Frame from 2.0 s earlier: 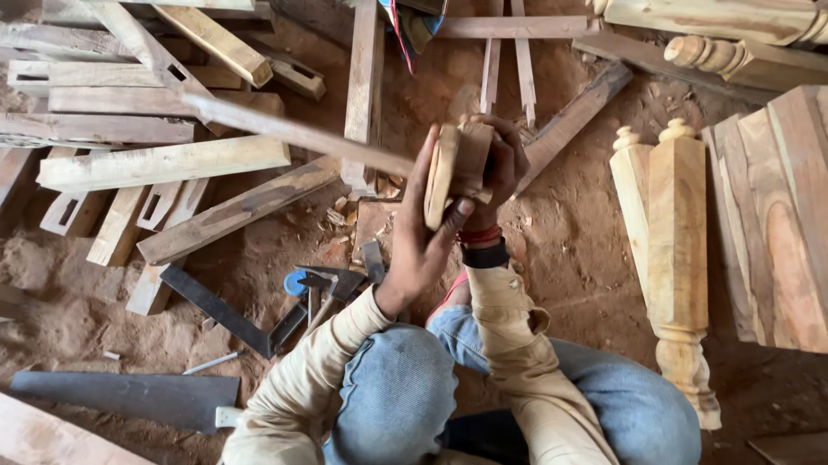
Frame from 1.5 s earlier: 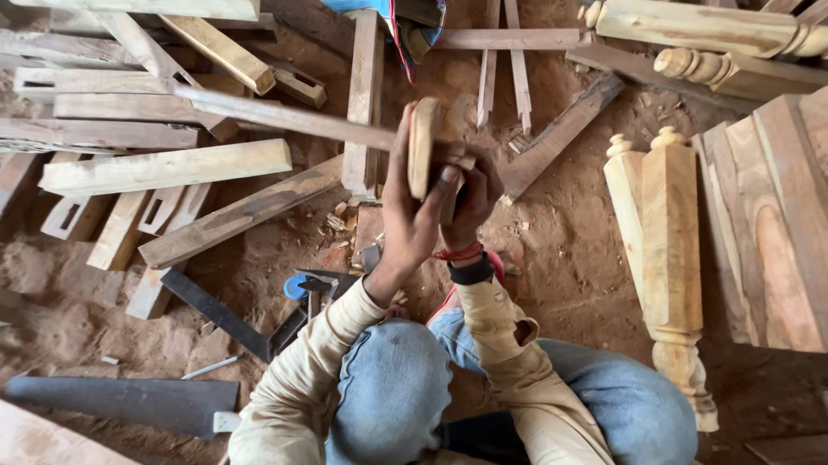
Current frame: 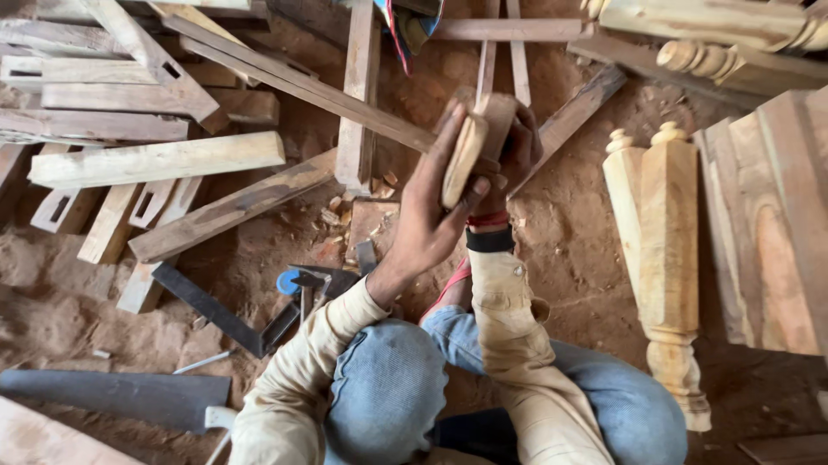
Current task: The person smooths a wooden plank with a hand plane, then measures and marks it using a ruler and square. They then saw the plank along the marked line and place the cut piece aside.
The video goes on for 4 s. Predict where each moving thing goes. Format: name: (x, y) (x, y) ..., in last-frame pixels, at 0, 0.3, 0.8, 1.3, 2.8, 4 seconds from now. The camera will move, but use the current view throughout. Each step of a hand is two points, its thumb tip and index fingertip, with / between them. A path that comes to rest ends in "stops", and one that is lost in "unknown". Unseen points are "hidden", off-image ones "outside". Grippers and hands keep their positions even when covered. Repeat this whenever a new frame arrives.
wooden marking gauge: (382, 123) (375, 119) (370, 96) (348, 114) (365, 166) (334, 189)
flat pinkish-brown wooden plank: (493, 132) (477, 147) (458, 159) (444, 171) (454, 195) (424, 190)
left hand: (482, 186)/(454, 115) (475, 168)/(440, 93) (467, 150)/(427, 80) (448, 158)/(400, 89) (420, 251)/(421, 181) (372, 229)/(353, 188)
right hand: (479, 132)/(491, 115) (496, 142)/(487, 132) (462, 155)/(474, 146) (446, 155)/(453, 148) (468, 158)/(445, 157) (420, 194)/(433, 147)

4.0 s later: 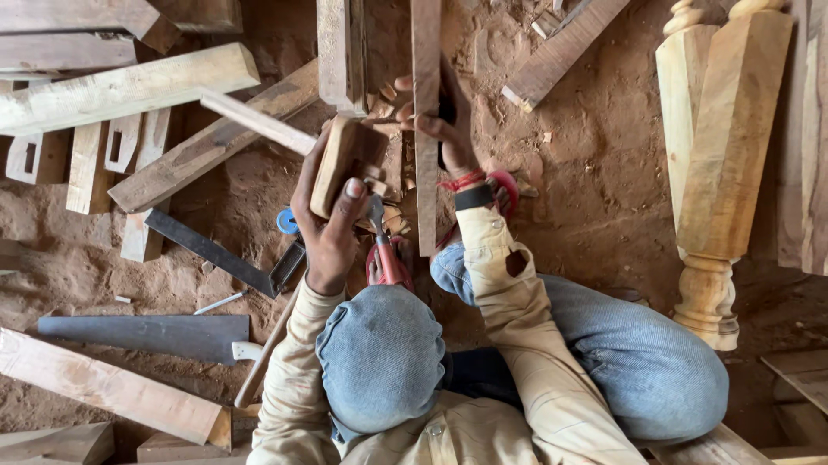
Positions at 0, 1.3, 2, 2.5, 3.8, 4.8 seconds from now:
wooden marking gauge: (295, 139) (362, 141) (342, 143) (231, 235) (251, 282) (251, 282)
flat pinkish-brown wooden plank: (426, 110) (495, 38) (508, 73) (506, 106) (466, 147) (484, 148)
wide chisel with red handle: (382, 239) (382, 239) (382, 239) (382, 239) (382, 239) (360, 208)
left hand: (358, 177)/(331, 123) (482, 187)/(444, 123) (468, 176)/(404, 116) (311, 224)/(268, 201) (351, 162)/(317, 145) (421, 249)/(408, 232)
right hand: (420, 118)/(436, 48) outside outside/(506, 25) (526, 112)/(540, 79) (407, 136)/(433, 136) (453, 173)/(434, 123)

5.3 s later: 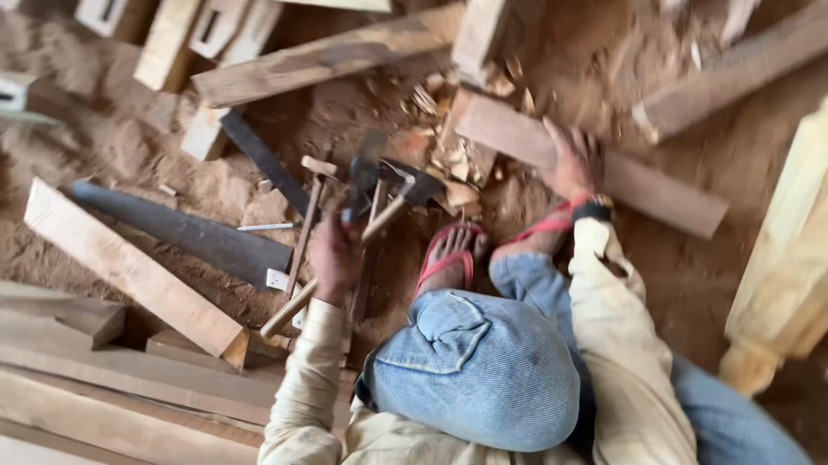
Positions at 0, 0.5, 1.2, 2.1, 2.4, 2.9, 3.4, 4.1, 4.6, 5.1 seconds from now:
wide chisel with red handle: (358, 191) (272, 203) (284, 189) stops
blue and white tape measure: (365, 168) (365, 168) (368, 167) (437, 160) (521, 156) (532, 156) (503, 166) (520, 119) (521, 116) (511, 114)
white pen: (265, 227) (265, 227) (265, 227) (265, 227) (265, 227) (265, 227) (374, 187) (554, 121) (559, 73) (743, 98)
left hand: (354, 228)/(344, 201) (281, 212)/(262, 184) (364, 181)/(360, 162) (444, 176)/(420, 153) (292, 190)/(279, 180) (259, 225)/(259, 214) (286, 192)/(285, 188) (515, 118)/(521, 85) (536, 133)/(516, 74) (529, 124)/(517, 100)
right hand: (534, 171)/(545, 118) (535, 170)/(547, 116) (527, 169)/(546, 114) (438, 150)/(430, 128) (524, 134)/(526, 114) (536, 130)/(536, 116) (508, 136)/(500, 139) (537, 116)/(536, 69) (540, 91)/(530, 88) (705, 119)/(709, 112)

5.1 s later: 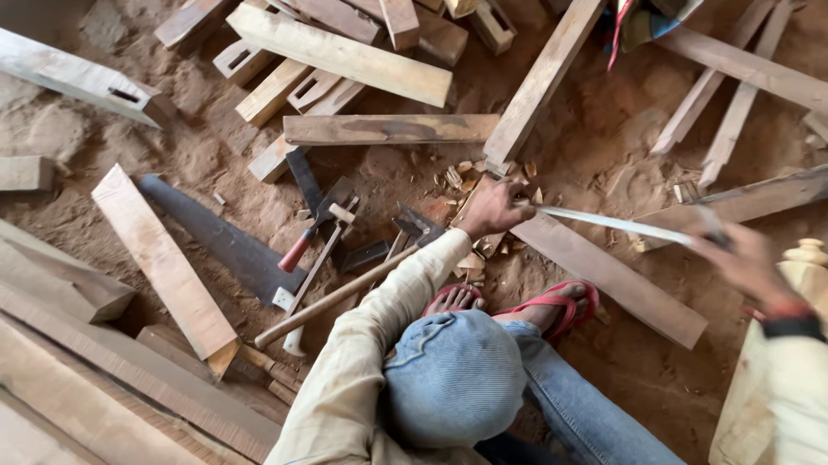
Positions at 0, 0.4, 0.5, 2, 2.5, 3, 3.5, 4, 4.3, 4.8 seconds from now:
blue and white tape measure: (523, 203) (510, 198) (507, 199) (491, 206) (494, 205) (496, 204) (493, 204) (465, 189) (464, 192) (467, 196)
white pen: (713, 226) (731, 316) (718, 313) (684, 318) (683, 317) (683, 316) (685, 320) (700, 325) (703, 324) (708, 317)
left hand: (537, 211)/(529, 193) (524, 207)/(521, 200) (523, 206)/(520, 201) (505, 211)/(501, 208) (511, 211)/(508, 206) (516, 208)/(510, 206) (515, 211)/(510, 204) (492, 195)/(480, 188) (487, 199)/(477, 190) (485, 197)/(482, 193)
right hand: (683, 239)/(687, 235) (697, 312)/(701, 312) (689, 311)/(696, 310) (666, 319)/(673, 328) (666, 318)/(672, 322) (667, 319)/(674, 323) (665, 313)/(672, 325) (673, 325)/(689, 337) (678, 327)/(696, 338) (678, 314)/(695, 325)

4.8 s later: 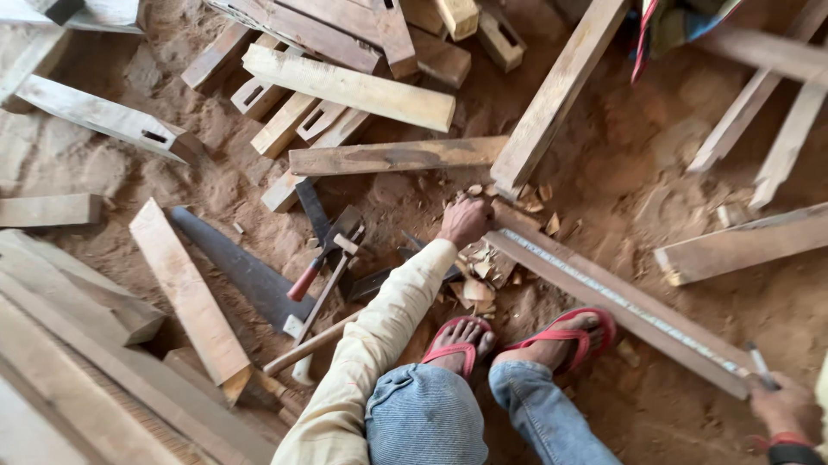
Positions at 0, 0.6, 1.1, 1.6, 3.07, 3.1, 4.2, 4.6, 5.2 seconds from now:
blue and white tape measure: (481, 220) (485, 219) (485, 221) (486, 222) (485, 224) (485, 224) (485, 225) (478, 230) (406, 331)
white pen: (761, 366) (787, 326) (625, 254) (539, 240) (550, 261) (550, 261) (548, 260) (644, 242) (635, 259)
left hand: (498, 221)/(496, 217) (505, 215)/(495, 214) (509, 222)/(497, 215) (507, 221)/(497, 215) (510, 226)/(499, 218) (510, 226)/(499, 217) (507, 224)/(496, 218) (507, 240)/(504, 209) (390, 340)/(400, 311)
right hand: (728, 354)/(752, 367) (757, 313)/(750, 324) (590, 249)/(590, 244) (514, 228)/(515, 224) (521, 246)/(524, 240) (521, 246)/(524, 240) (522, 245)/(524, 240) (618, 222)/(620, 214) (611, 238)/(612, 232)

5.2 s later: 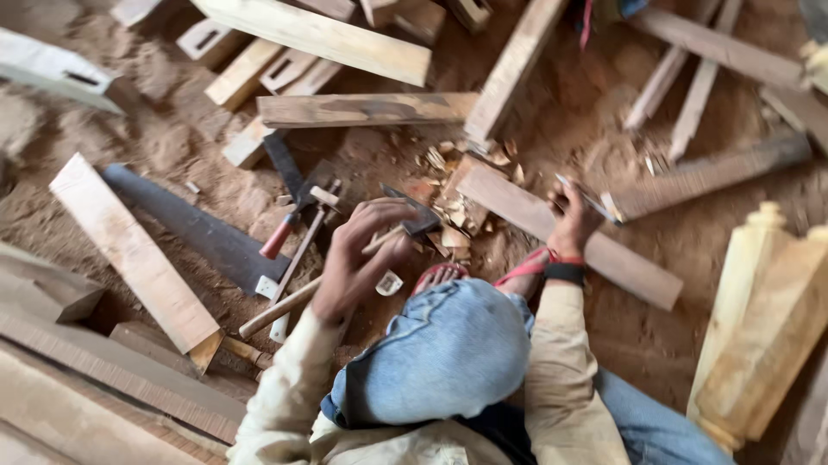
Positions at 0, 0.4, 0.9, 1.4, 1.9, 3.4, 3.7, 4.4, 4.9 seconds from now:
white pen: (589, 200) (580, 208) (564, 209) (571, 209) (569, 209) (538, 191) (433, 195) (419, 208) (377, 204)
black metal try square: (288, 172) (288, 172) (288, 172) (288, 172) (288, 172) (292, 175) (373, 147) (481, 180) (500, 172)
left hand: (405, 259)/(412, 232) outside outside/(468, 336) (337, 217)/(287, 169) (324, 231)/(296, 218) (318, 228)/(310, 228) (364, 219)/(357, 216) (412, 218)/(401, 195) (366, 199)/(381, 203)
right hand: (569, 183)/(569, 179) (562, 192)/(560, 189) (547, 195)/(550, 191) (552, 190)/(556, 187) (546, 194)/(551, 191) (526, 197)/(519, 193) (425, 228)/(441, 186) (428, 228)/(444, 220) (447, 208)/(455, 210)

